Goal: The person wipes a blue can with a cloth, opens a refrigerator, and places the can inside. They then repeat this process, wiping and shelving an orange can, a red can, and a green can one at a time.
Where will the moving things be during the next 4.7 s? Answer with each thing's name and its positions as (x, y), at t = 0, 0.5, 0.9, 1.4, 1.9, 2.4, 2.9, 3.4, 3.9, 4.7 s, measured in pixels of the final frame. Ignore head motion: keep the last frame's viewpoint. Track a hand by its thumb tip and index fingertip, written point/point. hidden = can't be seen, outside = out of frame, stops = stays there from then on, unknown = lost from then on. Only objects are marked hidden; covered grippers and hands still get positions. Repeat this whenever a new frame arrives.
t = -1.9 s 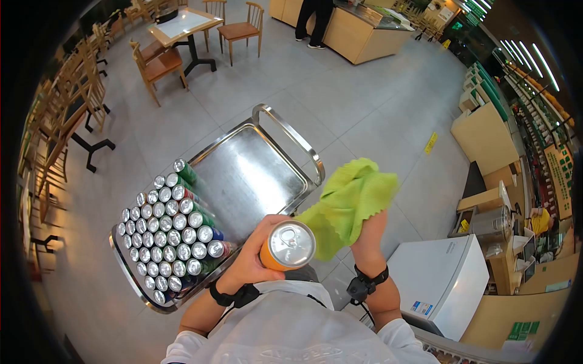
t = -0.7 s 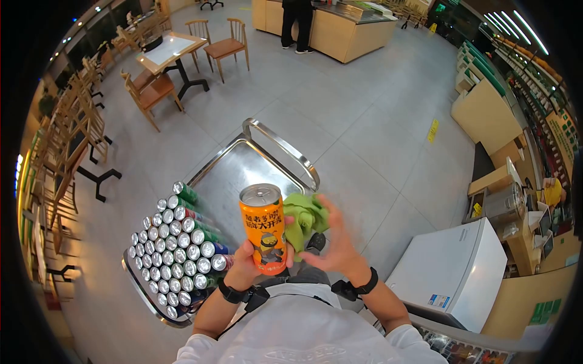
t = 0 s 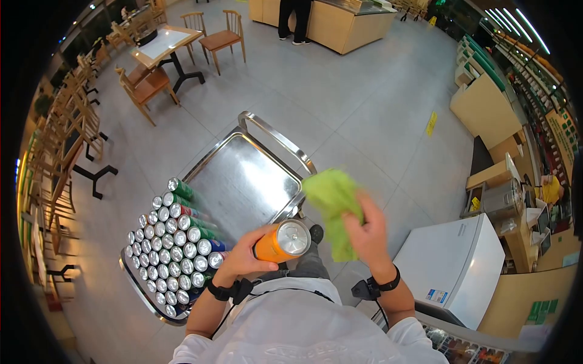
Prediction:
orange soda can: (281, 243) (267, 259) (267, 253) (268, 227) (274, 242) (297, 228) (272, 241) (259, 205) (262, 183) (243, 187)
green cleaning cloth: (335, 207) (309, 268) (312, 242) (316, 242) (296, 226) (325, 219) (312, 223) (349, 198) (272, 247) (301, 234)
left hand: (277, 270)/(281, 231) (263, 286)/(279, 245) (267, 281)/(274, 235) (263, 241)/(256, 210) (290, 254)/(284, 218) (295, 247)/(291, 212) (285, 264)/(273, 221) (255, 211)/(266, 199) (243, 179)/(278, 180) (234, 195)/(256, 174)
right hand: (351, 211)/(349, 188) (327, 264)/(308, 257) (323, 254)/(305, 239) (323, 242)/(312, 224) (302, 235)/(295, 215) (339, 196)/(314, 188) (318, 244)/(305, 218) (354, 196)/(348, 183) (282, 254)/(275, 241) (294, 234)/(291, 213)

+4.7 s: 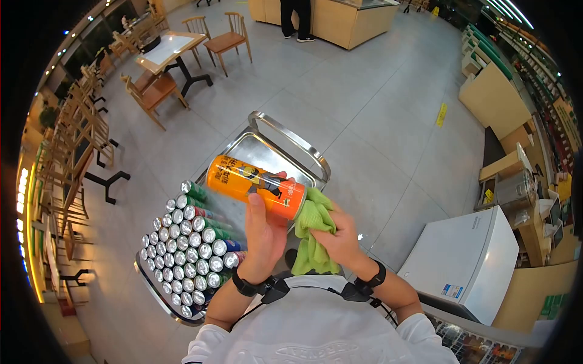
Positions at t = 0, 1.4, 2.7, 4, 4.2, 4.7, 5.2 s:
orange soda can: (256, 187) (243, 194) (207, 213) (418, 280) (431, 294) (449, 280) (479, 233)
green cleaning cloth: (315, 232) (308, 219) (276, 191) (306, 224) (306, 224) hidden hidden
glass refrigerator door: (465, 346) hidden hidden outside outside outside outside
left hand: (247, 195)/(268, 173) (227, 193)/(263, 175) (203, 216)/(234, 194) (402, 275)/(408, 263) (419, 283)/(420, 278) (449, 260)/(445, 270) (477, 221)/(472, 236)
right hand: (309, 232)/(305, 211) (312, 185)/(300, 181) (263, 195)/(259, 188) (428, 313)/(432, 311) (454, 320)/(460, 318) (468, 320)/(471, 319) (466, 313)/(465, 316)

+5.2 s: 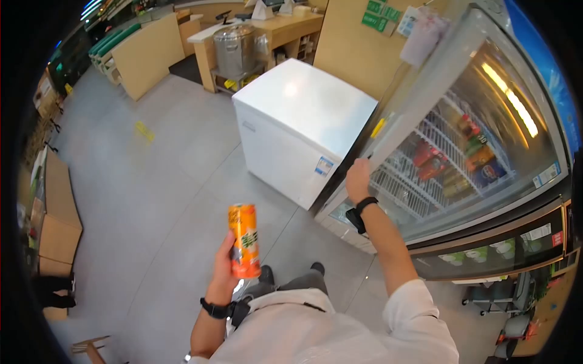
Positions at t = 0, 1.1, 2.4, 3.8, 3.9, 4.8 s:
orange soda can: (243, 241) (330, 203) (451, 106) (436, 93) stops
glass refrigerator door: (460, 150) (478, 291) (527, 248) (527, 248) (527, 248) (499, 288)
left hand: (228, 232)/(248, 232) (338, 199)/(338, 189) (400, 149)/(398, 148) (375, 164)/(374, 166) (373, 171)/(373, 172) (345, 244)/(348, 244)
right hand: (355, 173)/(358, 171) (376, 322)/(377, 326) (450, 128)/(450, 121) (449, 116)/(449, 109) (446, 125)/(450, 121) outside/(481, 362)

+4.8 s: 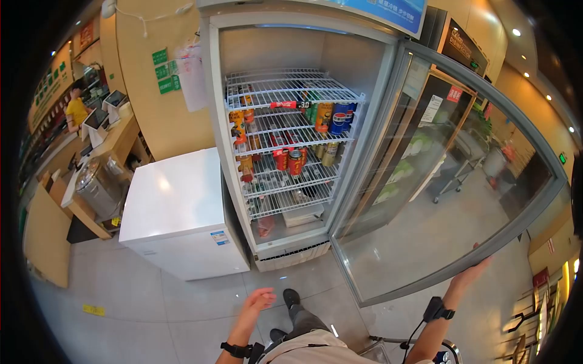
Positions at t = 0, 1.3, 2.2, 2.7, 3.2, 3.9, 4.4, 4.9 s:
green cleaning cloth: hidden hidden outside outside outside outside outside (315, 348)
glass refrigerator door: (442, 177) (282, 115) hidden hidden hidden hidden (280, 188) (280, 188)
left hand: (264, 294)/(269, 290) (220, 178)/(222, 175) outside outside outside outside outside outside
right hand: (489, 258)/(485, 246) (307, 222)/(301, 216) (255, 305)/(246, 308) outside outside outside outside (320, 354)/(310, 361)

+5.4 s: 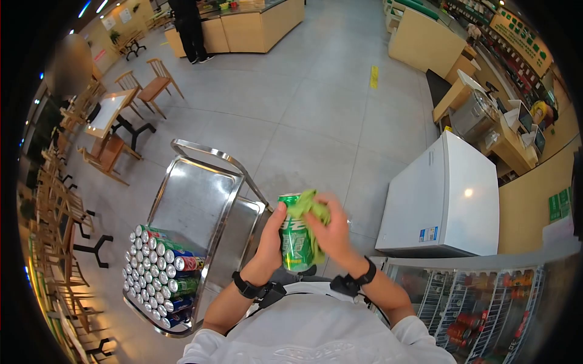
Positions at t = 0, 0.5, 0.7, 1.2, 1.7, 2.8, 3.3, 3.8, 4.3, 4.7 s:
green cleaning cloth: (312, 217) (301, 253) (312, 214) (303, 229) (299, 256) (298, 231) (298, 238) (301, 239) (301, 218) (320, 228)
green Sprite can: (295, 233) (283, 223) (301, 243) (291, 245) (296, 242) (304, 258) (280, 221) (274, 220) (272, 203) (274, 212)
left hand: (277, 201)/(301, 207) (257, 198)/(285, 201) (281, 207)/(305, 211) (270, 209)/(298, 210) (267, 210)/(300, 222) (281, 208)/(306, 215) (251, 196)/(273, 201) (236, 196)/(261, 198) (244, 189)/(272, 187) (311, 238)/(287, 192)
right hand: (303, 216)/(311, 204) (295, 260)/(298, 247) (303, 210)/(314, 199) (294, 226)/(305, 212) (294, 254)/(300, 240) (305, 225)/(313, 214) (308, 252)/(309, 236) (309, 240)/(308, 227) (315, 233)/(310, 217) (331, 195)/(310, 192)

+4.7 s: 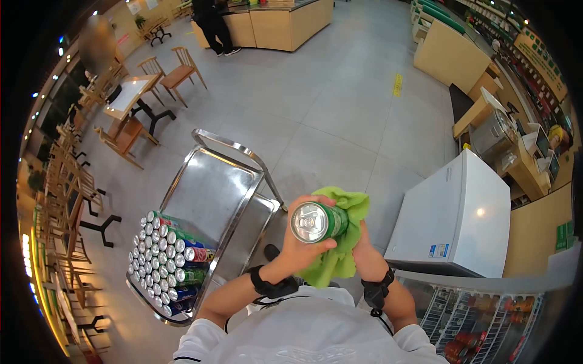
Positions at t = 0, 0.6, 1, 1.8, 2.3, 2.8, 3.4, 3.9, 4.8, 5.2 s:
green cleaning cloth: (339, 235) (285, 200) (260, 210) (230, 204) (210, 200) (210, 200) hidden hidden hidden hidden
green Sprite can: (319, 222) (251, 203) (217, 210) (161, 197) (190, 199) (267, 193) (361, 191) (382, 159) (439, 215) (462, 269)
glass refrigerator door: (474, 323) (474, 323) hidden hidden hidden (488, 341) (498, 356) (492, 355) outside outside
left hand: (337, 247)/(317, 198) (268, 216)/(253, 185) (227, 223)/(223, 192) (169, 197)/(161, 190) (174, 188)/(189, 184) (258, 167)/(273, 175) (366, 163)/(372, 183) (395, 143)/(389, 159) (451, 216)/(450, 222) (464, 274)/(469, 271)
right hand: (356, 204)/(335, 199) (275, 201)/(269, 179) (237, 212)/(221, 205) (203, 190)/(203, 189) (253, 201)/(255, 189) (401, 260)/(406, 258) (457, 273)/(459, 275) (455, 272)/(456, 274) (316, 319)/(306, 324) (382, 313)/(381, 321)

